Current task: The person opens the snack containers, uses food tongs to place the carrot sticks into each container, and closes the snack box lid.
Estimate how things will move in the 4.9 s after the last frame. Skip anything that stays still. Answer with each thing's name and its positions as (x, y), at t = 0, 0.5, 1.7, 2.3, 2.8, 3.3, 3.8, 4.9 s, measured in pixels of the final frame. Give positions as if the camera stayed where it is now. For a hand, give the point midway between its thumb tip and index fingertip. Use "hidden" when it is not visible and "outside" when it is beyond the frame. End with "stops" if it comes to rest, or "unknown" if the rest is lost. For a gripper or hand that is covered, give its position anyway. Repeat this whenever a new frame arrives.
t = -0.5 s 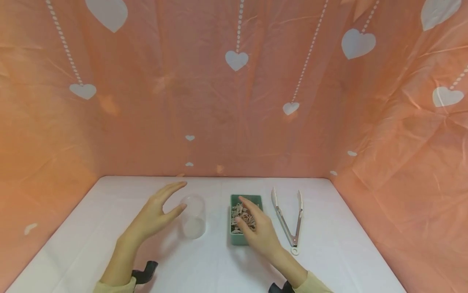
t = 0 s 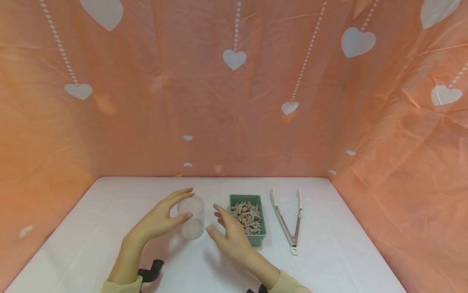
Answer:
right hand: (207, 215) (197, 216) stops

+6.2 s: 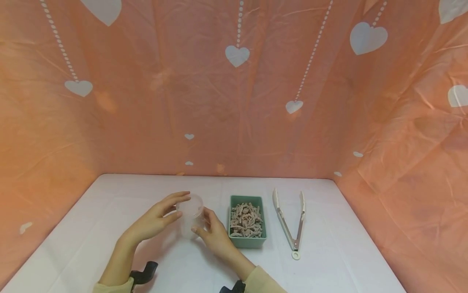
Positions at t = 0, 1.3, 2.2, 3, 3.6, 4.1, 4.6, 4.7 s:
clear round plastic lid: (189, 205) (190, 206) (190, 206) (189, 204) (175, 197) (157, 197) (156, 210) (157, 214)
left hand: (184, 205) (188, 206) (189, 207) (189, 205) (176, 198) (161, 197) (158, 208) (158, 211)

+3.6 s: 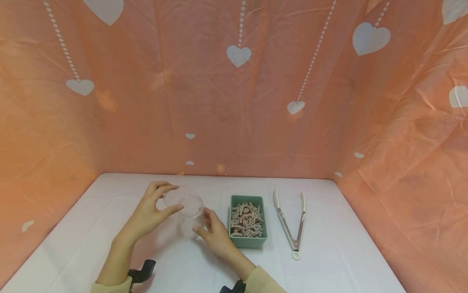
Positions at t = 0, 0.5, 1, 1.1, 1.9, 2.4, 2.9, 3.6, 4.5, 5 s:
clear round plastic lid: (176, 197) (158, 196) (157, 209) (158, 213) (160, 217) (161, 215) hidden hidden hidden hidden
left hand: (177, 198) (162, 196) (159, 207) (159, 210) (158, 218) (171, 204) (187, 202) (190, 206) (187, 209) (187, 211)

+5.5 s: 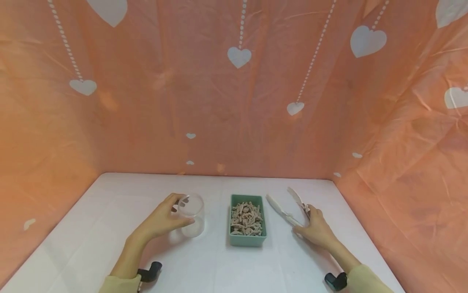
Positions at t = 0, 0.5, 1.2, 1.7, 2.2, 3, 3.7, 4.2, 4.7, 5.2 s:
metal tongs with white tips: (294, 214) (297, 212) (295, 204) (284, 212) (275, 216) (274, 216) (274, 216) (274, 217) (276, 218) (278, 218)
right hand: (299, 218) (302, 215) (302, 209) (290, 214) (282, 216) (278, 216) (279, 218) (281, 219) (283, 221) (285, 220)

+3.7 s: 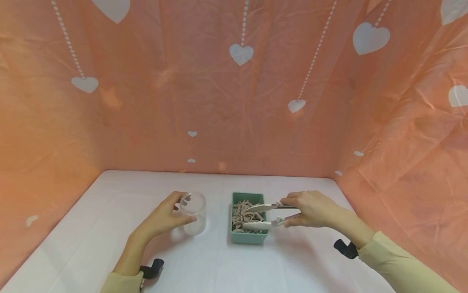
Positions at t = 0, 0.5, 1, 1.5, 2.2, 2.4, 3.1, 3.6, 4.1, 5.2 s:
metal tongs with white tips: (275, 215) (275, 215) (277, 216) (279, 216) (283, 209) (283, 206) (273, 198) (257, 192) (237, 190) (222, 197)
bunch of dried carrot sticks: hidden (245, 218) (246, 218) (246, 216) (246, 206) (245, 202) (234, 194) (217, 188) (198, 187) (187, 198)
right hand: (280, 216) (282, 218) (284, 219) (286, 219) (291, 212) (291, 209) (282, 202) (265, 196) (247, 194) (228, 198)

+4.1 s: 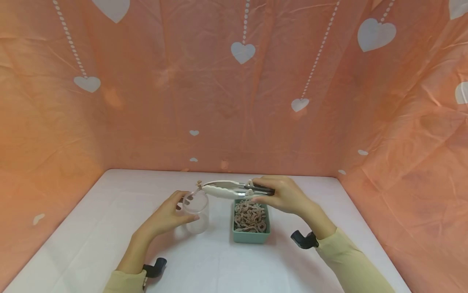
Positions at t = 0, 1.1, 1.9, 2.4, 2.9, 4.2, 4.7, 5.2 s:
metal tongs with white tips: (239, 190) (224, 196) (226, 194) (247, 191) (271, 196) (268, 211) stops
bunch of dried carrot sticks: (200, 186) (189, 197) (194, 227) stops
right hand: (249, 194) (230, 197) (235, 196) (255, 196) (277, 198) (272, 212) stops

